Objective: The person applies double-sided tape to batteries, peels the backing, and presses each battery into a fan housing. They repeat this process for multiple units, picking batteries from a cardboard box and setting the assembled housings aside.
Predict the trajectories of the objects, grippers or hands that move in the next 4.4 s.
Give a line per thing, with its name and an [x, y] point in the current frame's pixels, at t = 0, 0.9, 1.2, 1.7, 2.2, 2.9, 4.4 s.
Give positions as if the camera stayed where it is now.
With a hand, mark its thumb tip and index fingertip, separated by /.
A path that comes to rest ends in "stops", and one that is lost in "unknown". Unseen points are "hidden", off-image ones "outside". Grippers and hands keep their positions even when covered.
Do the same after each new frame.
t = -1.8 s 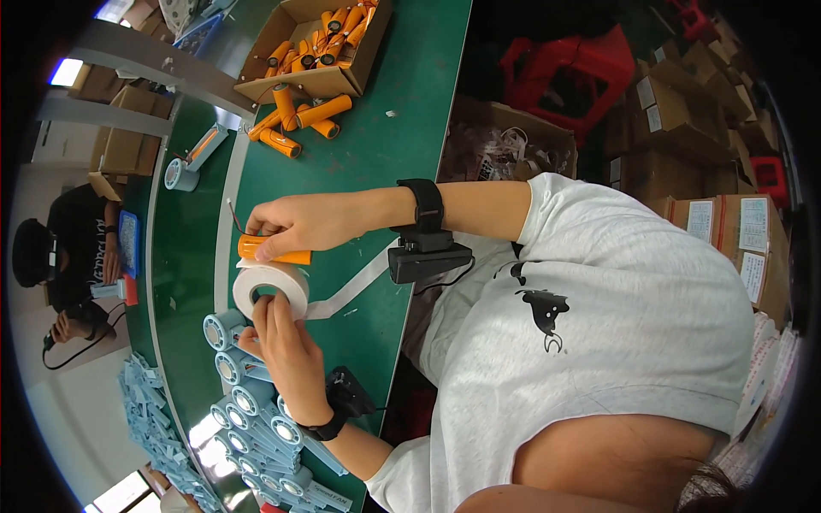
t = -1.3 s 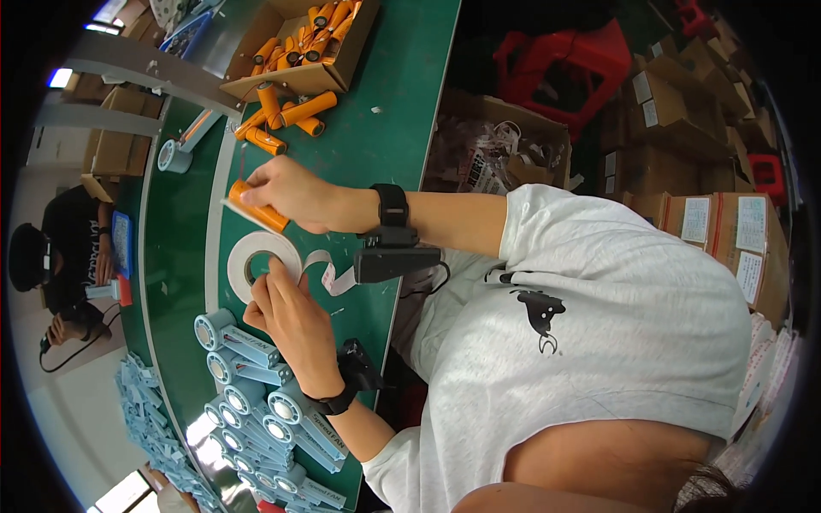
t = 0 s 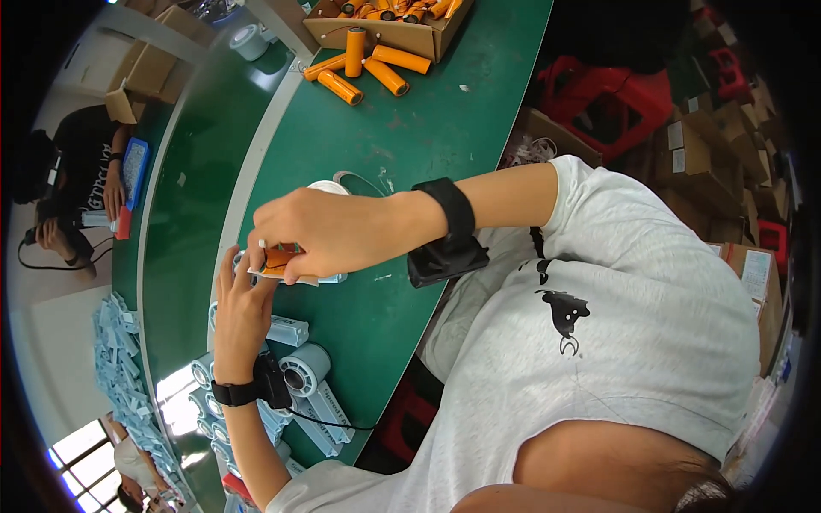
orange battery: [282, 260] [311, 261] [319, 261] [317, 264] [319, 264] [322, 263] hidden
light blue fan housing: [285, 273] [289, 274] [294, 270] [296, 269] [295, 266] [298, 268] [287, 290]
left hand: [267, 289]/[269, 268] [272, 254]/[260, 258] [269, 255]/[260, 261] [270, 260]/[266, 256] [272, 254]/[262, 223] [271, 257]/[265, 224] [268, 255]/[261, 259]
right hand: [294, 276]/[265, 272] [309, 266]/[306, 259] [317, 270]/[312, 256] [307, 263]/[306, 252] [308, 262]/[300, 257] [325, 271]/[303, 256] [301, 269]/[297, 263]

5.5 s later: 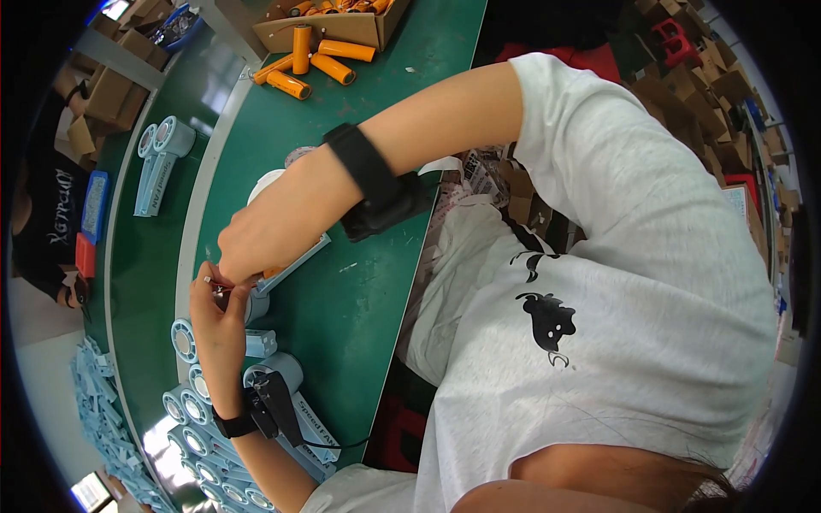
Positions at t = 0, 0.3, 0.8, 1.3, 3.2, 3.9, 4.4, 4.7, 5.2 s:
white double-sided tape roll: [273, 192] [273, 192] [273, 192] [273, 192] [218, 303] [260, 291] [289, 338] [255, 325] [273, 317]
orange battery: [277, 267] [286, 270] [235, 200] [196, 136] [228, 95] [228, 95] hidden hidden hidden
orange battery: [301, 50] [301, 50] [301, 50] [301, 50] [324, 198] [255, 196] [247, 172] [260, 211] [277, 183]
light blue fan housing: [268, 285] [262, 296] [243, 327] [166, 137] [226, 83] [226, 83] [226, 83] [226, 83] hidden
left hand: [242, 280]/[229, 280] [235, 288]/[229, 289] [248, 330]/[230, 307] [133, 185]/[106, 156] [257, 314]/[231, 303] [308, 281]/[279, 287] [242, 302]/[230, 272] [211, 343]/[202, 305] [250, 291]/[241, 265]
right hand: [265, 275]/[259, 266] [281, 278]/[271, 287] [276, 312]/[269, 308] [182, 171]/[184, 162] [349, 233]/[352, 234] [243, 167]/[237, 165] [273, 191]/[233, 150] [275, 227]/[232, 179] [295, 202]/[268, 156]

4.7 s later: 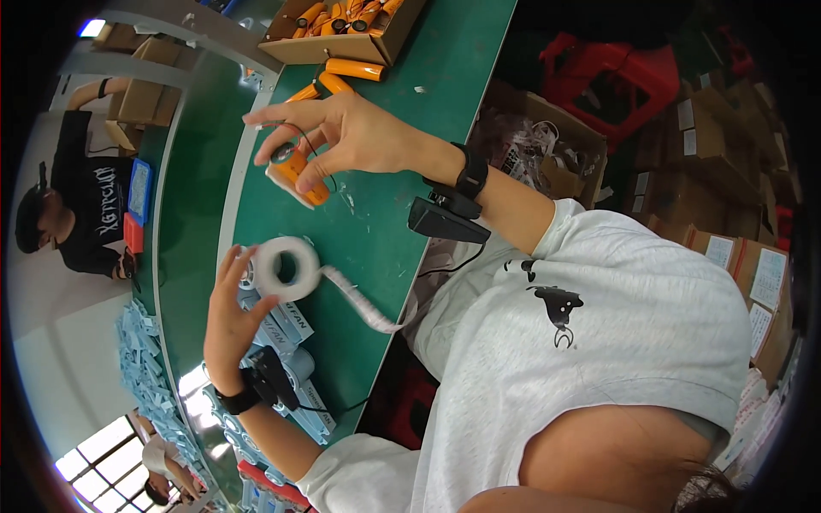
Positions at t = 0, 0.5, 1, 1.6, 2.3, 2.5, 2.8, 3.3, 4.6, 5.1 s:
white double-sided tape roll: [286, 269] [302, 263] [314, 218] [314, 218] [314, 218] [314, 218] [314, 218] [314, 218] [314, 218] [305, 227]
orange battery: [299, 174] [313, 148] [331, 215] [313, 262] [315, 260] [316, 259] [317, 258] [338, 257] hidden hidden
orange battery: [313, 117] [313, 117] [313, 117] [313, 117] [313, 117] [313, 117] [313, 117] [313, 117] [293, 116] [327, 141]
orange battery: [303, 95] [303, 95] [303, 95] [303, 95] [303, 95] [303, 95] [303, 95] [303, 95] [282, 109] [294, 111]
light blue fan housing: [273, 312] [273, 312] [307, 273] [294, 274] [286, 280] [293, 276] [296, 281] [296, 283] [184, 197] [195, 138]
left hand: [252, 288]/[245, 256] [288, 244]/[281, 222] [299, 300]/[267, 266] [313, 276]/[307, 267] [280, 264]/[281, 258] [279, 266]/[279, 259] [282, 269]/[283, 260] [280, 267]/[281, 257] [179, 211]/[154, 195] [328, 245]/[301, 230]
right hand: [299, 189]/[262, 154] [313, 168]/[288, 134] [326, 214]/[299, 197] [324, 267]/[315, 260] [332, 271]/[329, 262] [340, 265]/[324, 256] [339, 248]/[309, 238] [328, 252]/[320, 252] [311, 131]/[310, 114] [316, 138]/[303, 133]

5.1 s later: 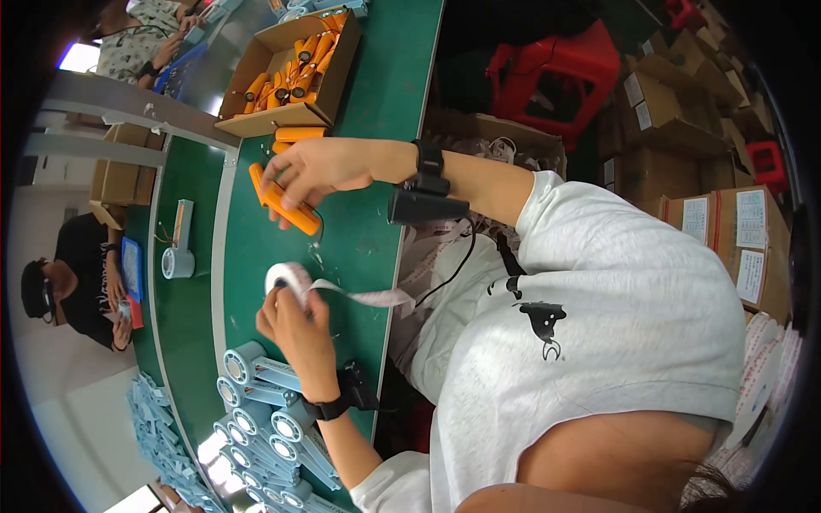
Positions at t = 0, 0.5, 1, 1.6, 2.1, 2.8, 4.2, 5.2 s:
white double-sided tape roll: [289, 287] [262, 314] [255, 327] [232, 361] [244, 346] [265, 311] [307, 246] [307, 246]
orange battery: [293, 210] [323, 181] [306, 284] [305, 309] [246, 306] [244, 272] [242, 283] [296, 354]
light blue fan housing: [260, 367] [260, 367] [260, 367] [260, 367] [260, 367] [260, 367] [276, 349] [278, 358]
left hand: [314, 296]/[288, 287] [291, 312]/[257, 308] [290, 324]/[262, 323] [260, 341]/[234, 344] [277, 335]/[255, 337] [295, 309]/[265, 293] [275, 372]/[259, 340] [269, 347]/[259, 333]
right hand: [283, 207]/[272, 203] [346, 181]/[331, 174] [305, 324]/[304, 312] [312, 350]/[323, 339] [244, 330]/[250, 321] [213, 267]/[217, 269] [251, 284]/[226, 282] [310, 335]/[293, 340]

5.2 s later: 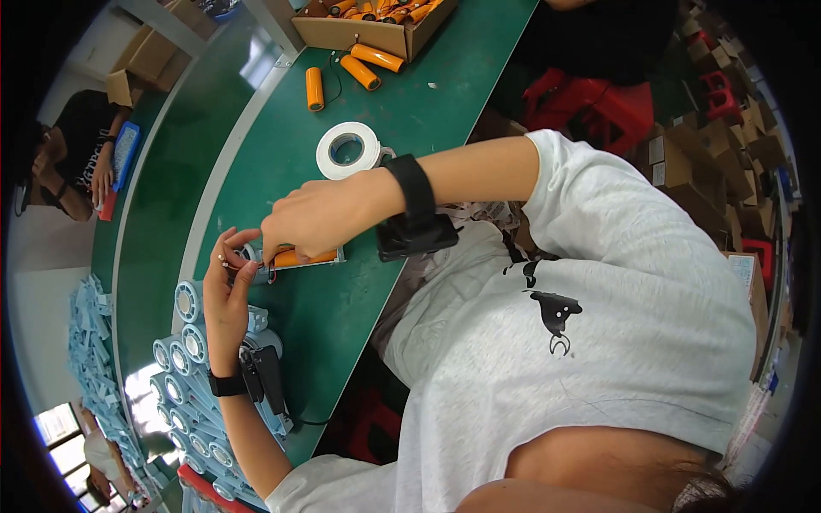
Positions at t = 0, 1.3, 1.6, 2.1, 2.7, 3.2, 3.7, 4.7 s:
white double-sided tape roll: [349, 151] [349, 151] [349, 151] [349, 151] [323, 143] [253, 199] [275, 185] [375, 156]
orange battery: [304, 256] [310, 267] [306, 255] [169, 171] [206, 109] hidden hidden hidden
orange battery: [314, 88] [314, 88] [314, 88] [347, 101] [394, 122] [408, 135] [287, 141] [352, 67]
light blue fan housing: [275, 262] [281, 269] [280, 258] [163, 187] [254, 59] stops
left hand: [252, 261]/[247, 242] [258, 299]/[249, 243] [252, 292]/[245, 241] [155, 206]/[149, 183] [346, 172]/[324, 149] [274, 221]/[235, 202] [298, 214]/[279, 192] [221, 225]/[231, 186]
right hand: [307, 257]/[284, 260] [290, 266]/[275, 253] [287, 270]/[274, 255] [296, 110]/[303, 98] [373, 156]/[377, 145] [394, 171]/[385, 160] [255, 142]/[252, 136] [355, 75]/[332, 50]

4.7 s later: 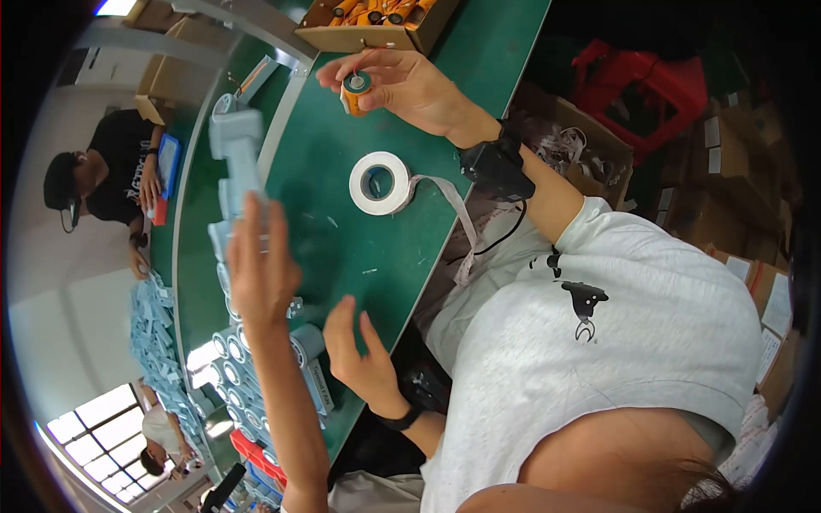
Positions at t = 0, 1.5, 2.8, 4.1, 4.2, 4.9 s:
white double-sided tape roll: [381, 183] [381, 183] [381, 183] [268, 227] [270, 223] [385, 168]
orange battery: [354, 92] [317, 145] [229, 111] [252, 86] [252, 86] hidden
orange battery: [382, 73] [382, 73] [377, 70] [438, 206] [439, 193] [414, 109]
light blue fan housing: hidden [298, 153] [218, 122] [260, 90] stops
left hand: [264, 239]/[268, 207] [310, 171]/[310, 152] [208, 148]/[201, 128] [297, 227]/[264, 216] [297, 230]/[264, 217] [351, 189]/[356, 168]
right hand: [363, 95]/[335, 73] [331, 166]/[312, 158] [402, 89]/[403, 83] [422, 232]/[435, 219] [422, 219]/[435, 207] [401, 80]/[383, 86]

